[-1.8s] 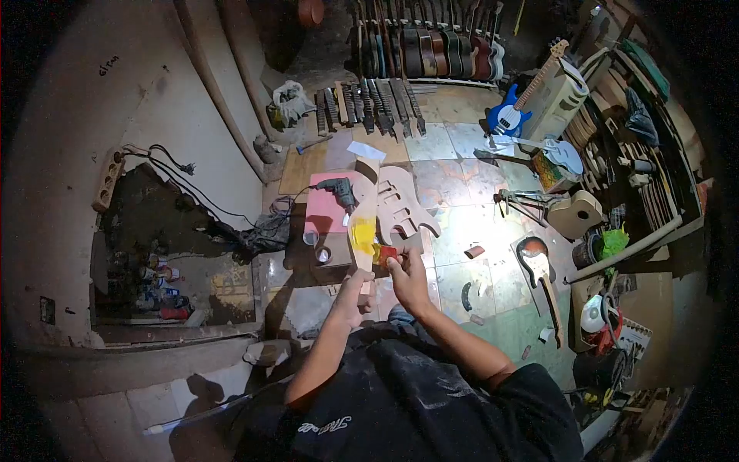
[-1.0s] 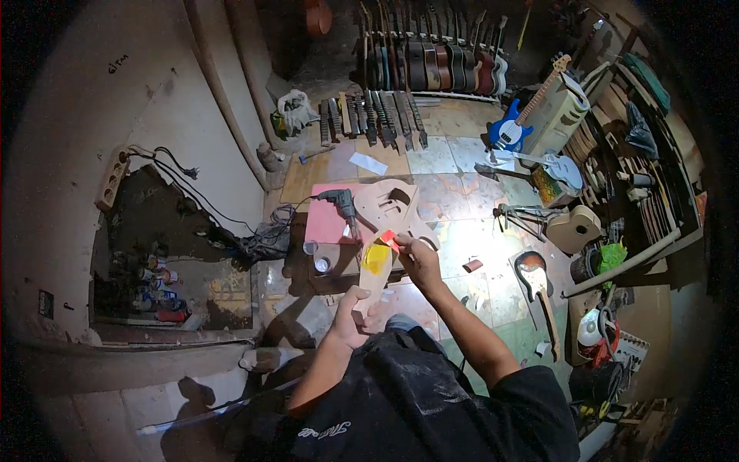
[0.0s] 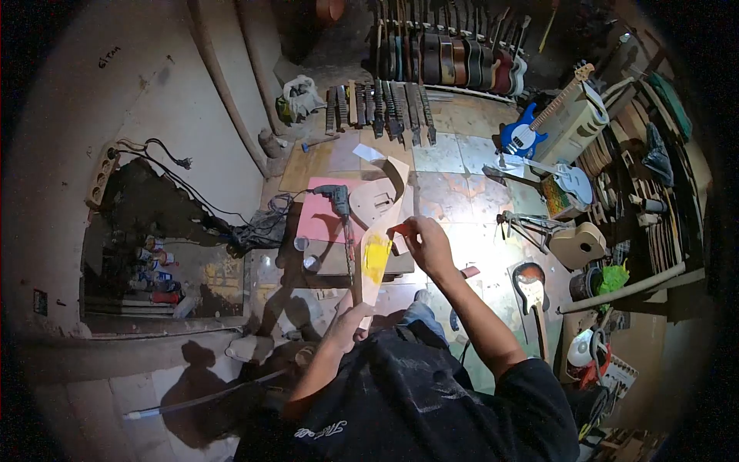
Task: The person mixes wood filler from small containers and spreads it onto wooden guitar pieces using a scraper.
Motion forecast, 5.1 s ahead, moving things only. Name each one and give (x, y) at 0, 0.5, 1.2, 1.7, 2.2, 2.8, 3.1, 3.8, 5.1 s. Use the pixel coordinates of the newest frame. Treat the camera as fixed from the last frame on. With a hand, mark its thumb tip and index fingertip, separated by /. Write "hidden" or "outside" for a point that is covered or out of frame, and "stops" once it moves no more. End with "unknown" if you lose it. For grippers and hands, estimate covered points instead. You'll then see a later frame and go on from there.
curved wooden offcut with yellow filler: (380, 237) (397, 219) (347, 234) (358, 240) (388, 238) (373, 242) (372, 243) (367, 241) (359, 247)
small red plastic scraper: (397, 230) (437, 223) (408, 219) (424, 237) (390, 219) (430, 254) (432, 247) (427, 243) (395, 217)
left hand: (369, 307)/(369, 296) (410, 277)/(412, 287) (377, 278)/(370, 270) (382, 284)/(377, 273) (403, 281)/(395, 274) (399, 287)/(392, 278) (395, 285)/(391, 277) (389, 283)/(382, 274) (383, 291)/(374, 279)
right hand: (409, 236)/(411, 223) (444, 222)/(439, 218) (413, 218)/(408, 215) (428, 233)/(425, 232) (400, 224)/(397, 219) (433, 254)/(433, 254) (434, 247)/(436, 251) (429, 243)/(431, 247) (397, 221)/(398, 217)

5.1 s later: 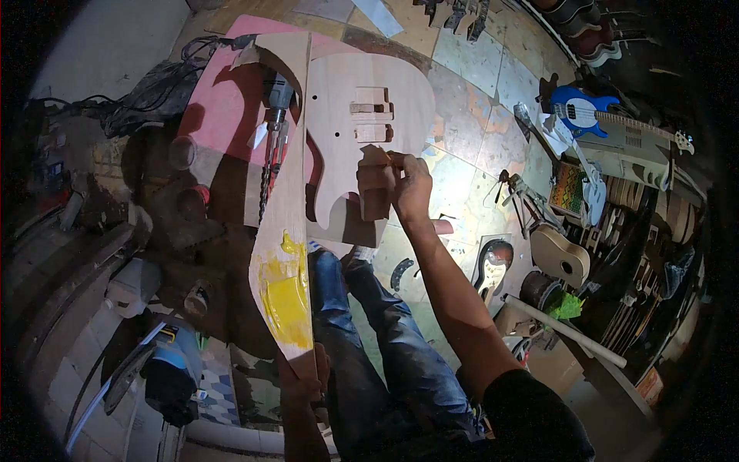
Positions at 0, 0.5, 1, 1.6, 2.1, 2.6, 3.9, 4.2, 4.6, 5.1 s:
curved wooden offcut with yellow filler: (283, 225) (281, 219) (289, 211) (319, 214) (299, 212) (289, 215) (279, 207) (275, 207) (273, 207) (266, 206)
small red plastic scraper: (389, 158) (378, 160) (394, 176) (329, 238) (397, 175) (376, 160) (375, 158) (391, 155) (369, 148) (387, 156)
left hand: (317, 383)/(301, 326) (314, 384)/(300, 323) (317, 371)/(307, 325) (340, 366)/(313, 311) (326, 361)/(303, 309) (320, 368)/(310, 323) (316, 368)/(295, 319) stops
right hand: (389, 168)/(394, 160) (379, 172)/(383, 166) (402, 182)/(405, 183) (359, 257)/(346, 243) (406, 176)/(403, 176) (372, 179)/(373, 168) (372, 180)/(373, 164) (393, 161)/(397, 160) (370, 159)/(379, 157) (385, 165)/(391, 159)

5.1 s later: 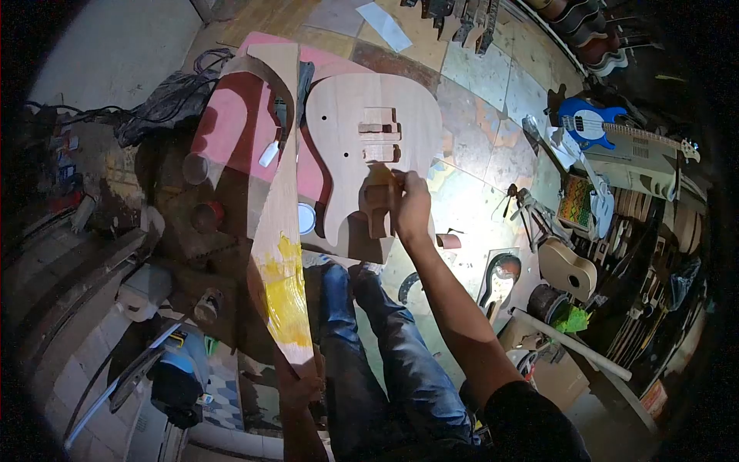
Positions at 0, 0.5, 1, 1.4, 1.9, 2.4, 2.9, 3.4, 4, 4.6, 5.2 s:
curved wooden offcut with yellow filler: (277, 225) (274, 224) (277, 226) (287, 227) (279, 222) (265, 256) outside outside outside outside outside
small red plastic scraper: (394, 177) (401, 175) (379, 167) (419, 234) (380, 281) (395, 325) (429, 418) outside outside outside outside
left hand: (319, 381)/(304, 334) (320, 382)/(295, 332) (302, 364)/(309, 351) (325, 378)/(312, 338) (336, 364)/(333, 315) (329, 403)/(325, 364) outside outside outside outside outside
right hand: (391, 186)/(397, 180) (402, 180)/(407, 179) (377, 179)/(383, 176) (427, 237)/(425, 235) (393, 293)/(389, 290) (411, 325)/(402, 316) (438, 421)/(431, 415) outside outside (393, 412)/(385, 408) (466, 314)/(468, 312)

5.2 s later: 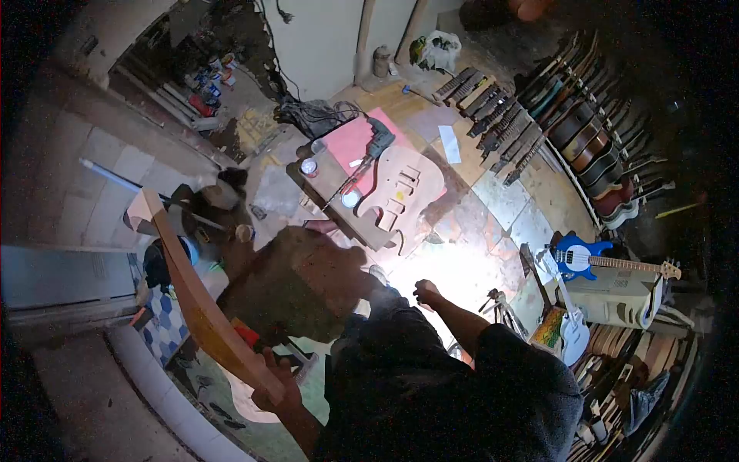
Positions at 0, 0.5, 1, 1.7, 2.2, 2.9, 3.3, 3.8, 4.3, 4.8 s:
curved wooden offcut with yellow filler: (199, 306) (216, 265) (200, 414) outside outside outside outside outside (293, 453) (276, 449)
small red plastic scraper: (245, 334) (262, 293) (253, 418) outside (312, 457) (314, 456) (309, 453) (305, 448) (295, 438) (277, 436)
unfinished wooden guitar body: (254, 396) (254, 396) (254, 396) (254, 396) (255, 395) (230, 397) (248, 388) (257, 394) (256, 389) (251, 407)
left hand: (261, 378)/(246, 353) (280, 358)/(260, 323) (293, 438)/(258, 418) outside (325, 461)/(322, 458) (325, 458)/(323, 455) (321, 456)/(318, 451) (317, 452)/(315, 447) (306, 442)/(305, 434) (293, 442)/(289, 434)
right hand: (411, 286)/(413, 291) (416, 269)/(420, 273) (329, 280)/(339, 281) (270, 357)/(265, 352) (256, 372)/(246, 375) (238, 372)/(225, 373) (248, 359)/(253, 357) (250, 375)/(256, 374) (242, 372)/(243, 367) (263, 416)/(265, 413)

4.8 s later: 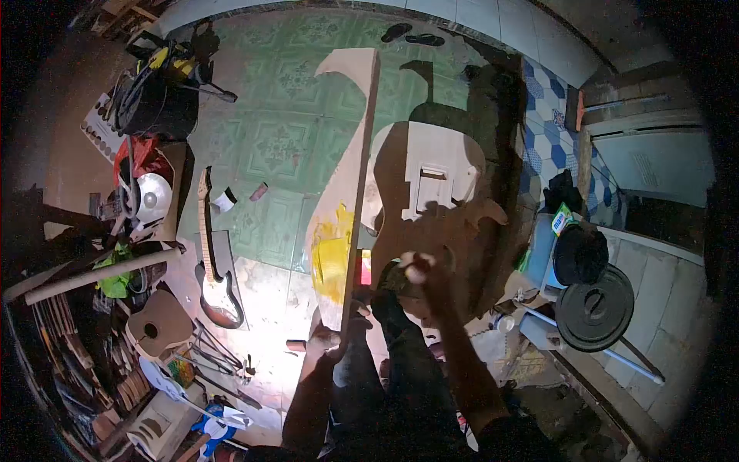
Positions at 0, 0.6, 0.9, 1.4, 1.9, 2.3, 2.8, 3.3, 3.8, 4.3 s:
curved wooden offcut with yellow filler: (341, 202) (338, 218) (341, 220) (336, 226) (274, 237) (254, 251) (243, 270) (232, 298) stops
small red plastic scraper: (364, 267) (399, 250) (362, 248) (381, 279) (463, 242) (465, 239) (456, 240) (452, 237) (438, 231) (423, 233)
left hand: (334, 339)/(345, 295) (337, 340)/(337, 293) (334, 340)/(331, 292) (332, 337)/(328, 295) (280, 347)/(288, 307) (277, 355)/(274, 309) (273, 371)/(273, 331) (267, 396)/(263, 359) stops
right hand: (409, 268)/(406, 257) (400, 257)/(404, 249) (376, 256)/(374, 245) (389, 279)/(386, 281) (459, 243)/(466, 248) (464, 240)/(467, 245) (450, 249)/(449, 246) (448, 241)/(449, 234) (441, 239)/(440, 235) (423, 245)/(420, 241)

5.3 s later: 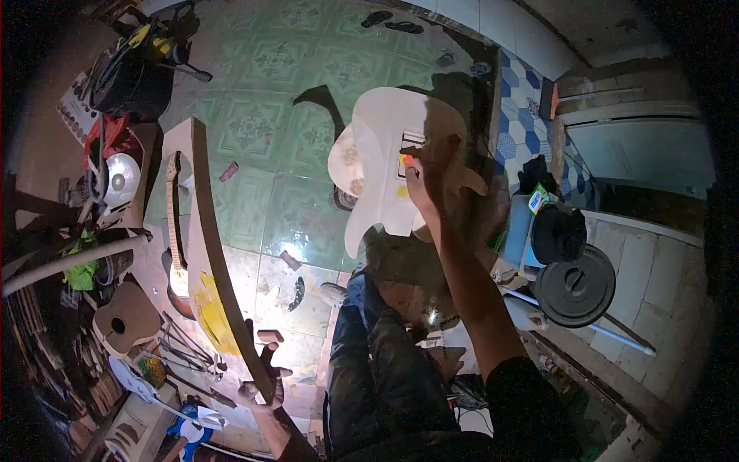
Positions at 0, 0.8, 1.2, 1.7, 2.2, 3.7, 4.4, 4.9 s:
curved wooden offcut with yellow filler: (206, 263) (210, 251) (211, 252) (213, 251) (213, 250) (217, 260) (224, 268) (250, 255)
small red plastic scraper: (405, 163) (400, 152) (406, 144) (401, 160) (406, 156) (414, 196) (405, 186) (388, 276)
left hand: (250, 383)/(240, 333) (257, 378)/(246, 319) (260, 377)/(242, 319) (257, 374)/(243, 318) (255, 373)/(242, 317) (261, 387)/(252, 331) (266, 396)/(257, 342) (285, 385)/(281, 329)
right hand: (409, 167)/(409, 167) (405, 159)/(396, 152) (414, 156)/(409, 153) (409, 166)/(401, 162) (409, 162)/(411, 159) (415, 208)/(414, 199) (406, 194)/(407, 189) (398, 276)/(398, 265)

